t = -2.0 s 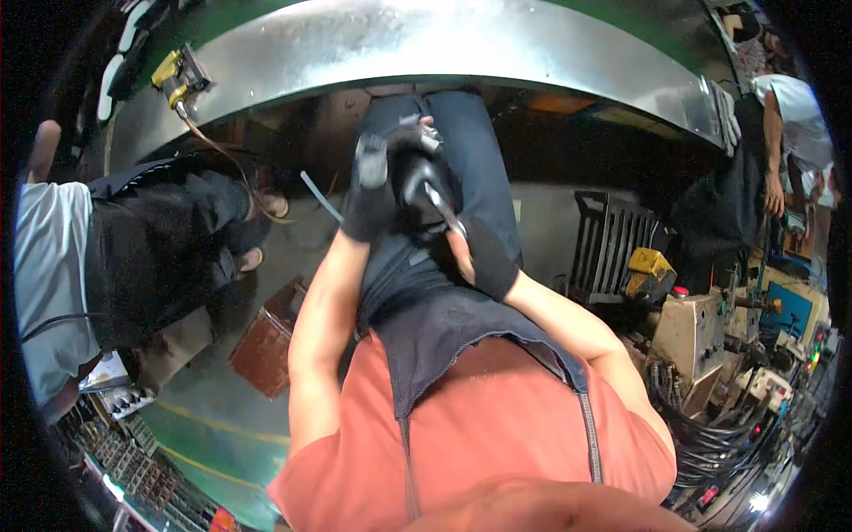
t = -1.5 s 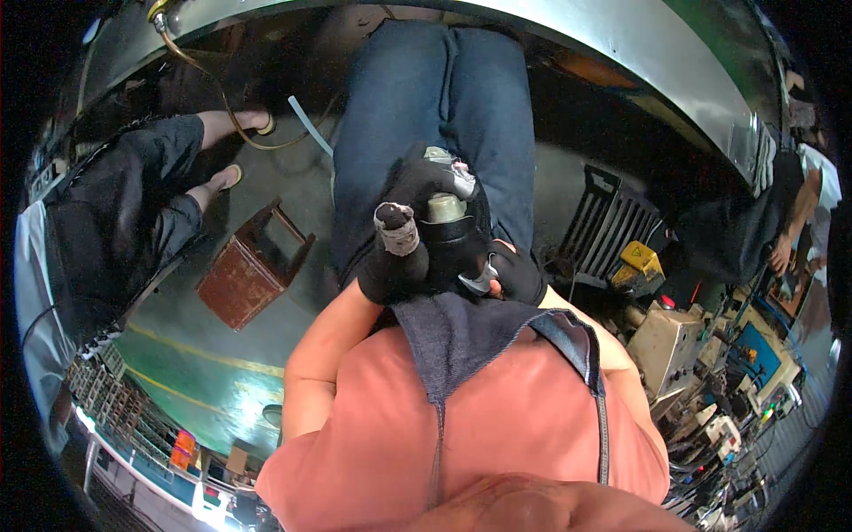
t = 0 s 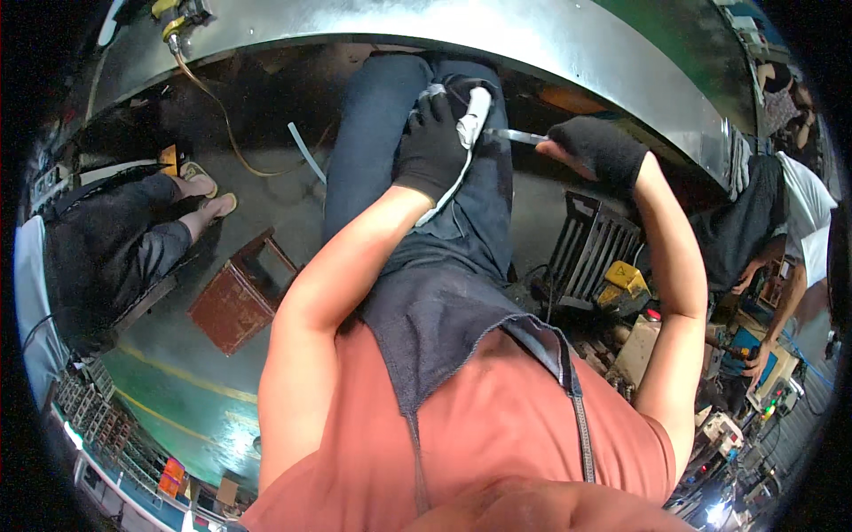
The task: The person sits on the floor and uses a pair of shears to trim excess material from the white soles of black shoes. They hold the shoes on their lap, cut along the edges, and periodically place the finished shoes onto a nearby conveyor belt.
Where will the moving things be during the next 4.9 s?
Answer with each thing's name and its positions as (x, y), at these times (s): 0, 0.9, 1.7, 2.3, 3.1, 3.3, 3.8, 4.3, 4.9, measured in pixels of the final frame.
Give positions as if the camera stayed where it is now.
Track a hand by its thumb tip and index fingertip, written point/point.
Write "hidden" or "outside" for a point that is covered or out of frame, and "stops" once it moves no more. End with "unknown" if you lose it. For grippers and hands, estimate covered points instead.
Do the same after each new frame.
metal shears (pincer pliers): (522, 137) (485, 183) (461, 185) (452, 199) (472, 160) (473, 161) (476, 172) (463, 150) (507, 137)
black shoe with white sole: (455, 146) (463, 137) (457, 135) (460, 146) (453, 141) (444, 137) (463, 125) (444, 120) (454, 124)
left hand: (468, 124)/(448, 85) (460, 185)/(423, 158) (449, 198)/(415, 152) (440, 203)/(411, 154) (435, 130)/(423, 111) (419, 132)/(398, 108) (444, 142)/(425, 120) (424, 119)/(423, 102) (450, 119)/(433, 96)
right hand: (543, 151)/(565, 151) (498, 199)/(504, 202) (472, 209)/(471, 212) (468, 221)/(474, 221) (496, 179)/(509, 187) (491, 177)/(507, 185) (487, 176)/(500, 174) (478, 169)/(486, 172) (516, 157)/(538, 162)

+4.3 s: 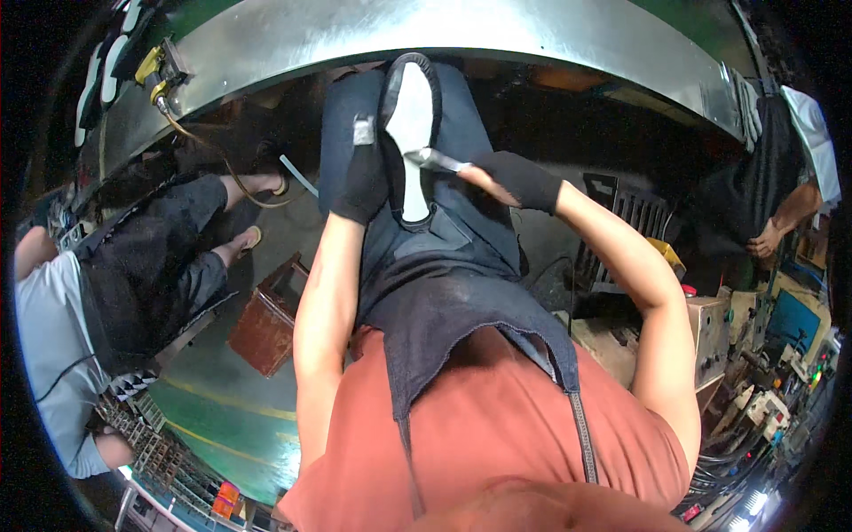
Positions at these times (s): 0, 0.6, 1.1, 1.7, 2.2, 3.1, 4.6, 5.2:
metal shears (pincer pliers): (442, 162) (478, 140) (476, 123) (483, 190) (474, 125) (466, 142) (457, 283) (427, 108)
black shoe with white sole: hidden hidden hidden outside outside outside (402, 216) (408, 150)
left hand: (400, 140)/(399, 122) (427, 134)/(410, 114) (413, 124)/(411, 120) (410, 120)/(406, 100) outside (249, 24)/(253, 9) (435, 248)/(399, 183) (370, 101)/(394, 101)
right hand: (458, 178)/(473, 179) (489, 158)/(519, 158) (494, 148)/(508, 174) (487, 200)/(475, 219) (476, 123)/(465, 157) (474, 143)/(461, 172) (446, 293)/(443, 267) (435, 96)/(431, 144)

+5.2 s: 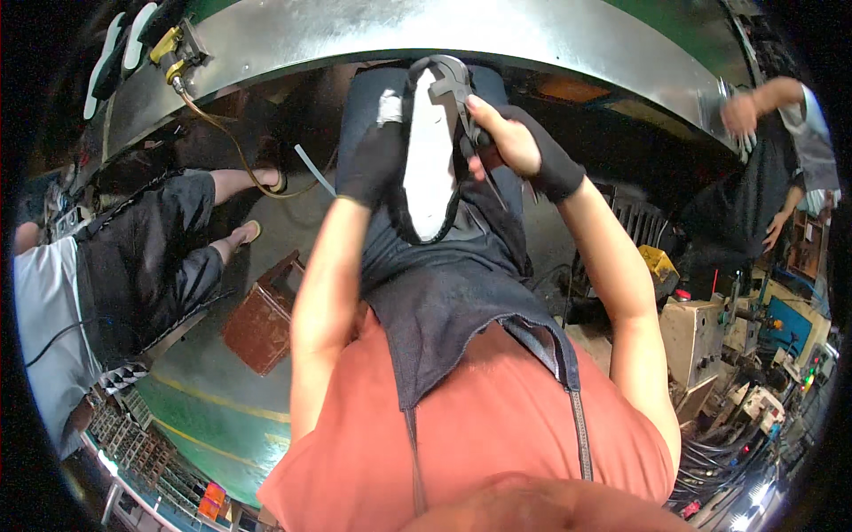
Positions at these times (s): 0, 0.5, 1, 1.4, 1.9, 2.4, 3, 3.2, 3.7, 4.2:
metal shears (pincer pliers): (462, 113) (461, 136) (467, 108) (468, 206) (467, 185) (452, 205) (485, 180) (467, 194) (474, 178) (486, 157)
black shoe with white sole: (430, 153) (442, 167) (428, 156) (443, 163) (448, 155) (443, 151) (424, 145) (466, 150) (441, 141) (448, 146)
left hand: (401, 102)/(421, 104) (426, 181)/(418, 151) (427, 123)/(402, 108) (411, 190)/(424, 190) (426, 191)/(428, 180) (433, 217)/(406, 173) (419, 167)/(427, 150) (462, 212)/(444, 166) (441, 167)/(409, 138) (464, 172)/(426, 116)
right hand: (471, 102)/(461, 147) (472, 148)/(500, 156) (485, 123)/(514, 117) (480, 206)/(490, 230) (480, 197)/(491, 206) (465, 222)/(480, 220) (496, 204)/(490, 212) (481, 203)/(499, 202) (495, 194)/(516, 189) (498, 173)/(507, 186)

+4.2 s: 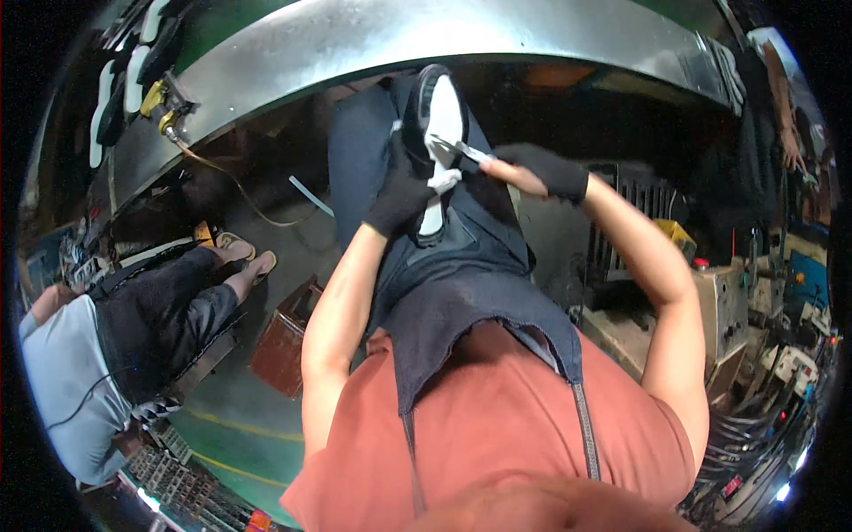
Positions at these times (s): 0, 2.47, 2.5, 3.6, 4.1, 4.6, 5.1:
metal shears (pincer pliers): (467, 152) (470, 128) (472, 126) hidden hidden (503, 173) (439, 205)
black shoe with white sole: (437, 149) outside outside outside outside hidden hidden
black shoe with white sole: hidden hidden hidden outside outside (248, 310) (386, 200)
left hand: (448, 170)/(404, 123) (423, 149)/(426, 147) (415, 156)/(418, 157) outside outside (367, 170)/(356, 144) (378, 121)/(429, 130)
right hand: (480, 165)/(495, 176) (475, 127)/(472, 154) (475, 129)/(474, 157) (455, 150)/(460, 165) (460, 128)/(458, 141) (514, 192)/(492, 191) (462, 199)/(427, 222)

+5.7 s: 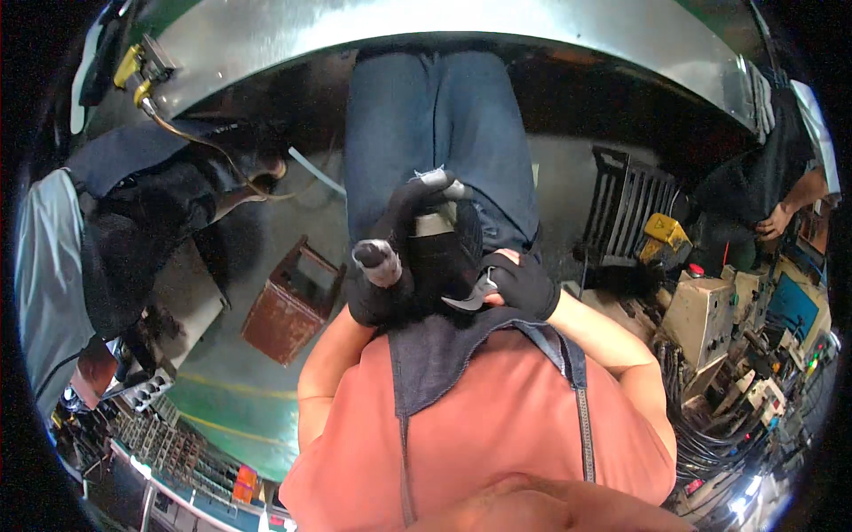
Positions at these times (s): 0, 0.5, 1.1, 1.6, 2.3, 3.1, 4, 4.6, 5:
metal shears (pincer pliers): (477, 293) (492, 304) (481, 114) (469, 126) (490, 196) (477, 168) (499, 154) (482, 159) (463, 175)
black shoe with white sole: (439, 246) (451, 237) (453, 162) (451, 165) (445, 172) (429, 165) (457, 149) (466, 127) (441, 126)
left hand: (445, 239)/(443, 186) (474, 238)/(473, 202) (446, 130)/(424, 101) (434, 148)/(424, 122) (437, 203)/(432, 178) (453, 211)/(409, 165) (439, 144)/(423, 142) (445, 149)/(415, 118) (410, 125)/(412, 107)
right hand: (484, 297)/(483, 272) (493, 315)/(497, 288) (489, 103)/(480, 140) (487, 141)/(513, 137) (500, 203)/(503, 214) (496, 190)/(501, 194) (519, 175)/(535, 180) (500, 165)/(522, 174) (479, 205)/(484, 192)

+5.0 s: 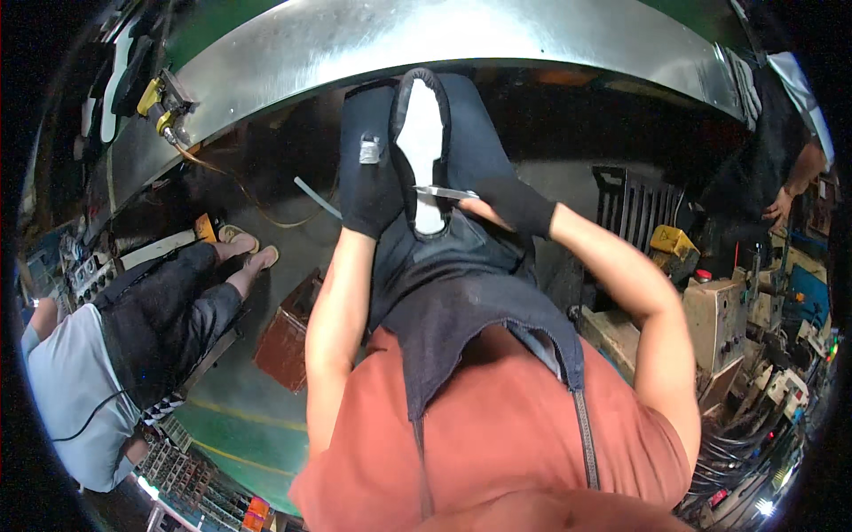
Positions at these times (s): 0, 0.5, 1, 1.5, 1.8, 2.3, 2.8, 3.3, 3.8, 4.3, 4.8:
metal shears (pincer pliers): (449, 194) (435, 165) (453, 149) (507, 213) (490, 150) (475, 133) (471, 164) (472, 160) (472, 153) (473, 158) (468, 161)
black shoe with white sole: (422, 150) (450, 155) (443, 159) (424, 44) outside stops
left hand: (400, 154)/(402, 138) (437, 169)/(439, 154) (453, 170)/(435, 133) (404, 36)/(420, 48) (456, 65)/(462, 57) (398, 208)/(405, 206) (394, 243)/(401, 258) (396, 236)/(406, 230) (399, 228)/(410, 225) (391, 227)/(404, 240) (392, 227)/(401, 239)
right hand: (465, 220)/(472, 210) (466, 184)/(478, 171) (474, 169)/(481, 169) (514, 207)/(495, 240) (489, 154)/(487, 187) (476, 136)/(478, 160) (472, 167)/(474, 179) (468, 172)/(469, 148) (471, 168)/(473, 146) (470, 171)/(476, 154) (466, 169)/(471, 154)

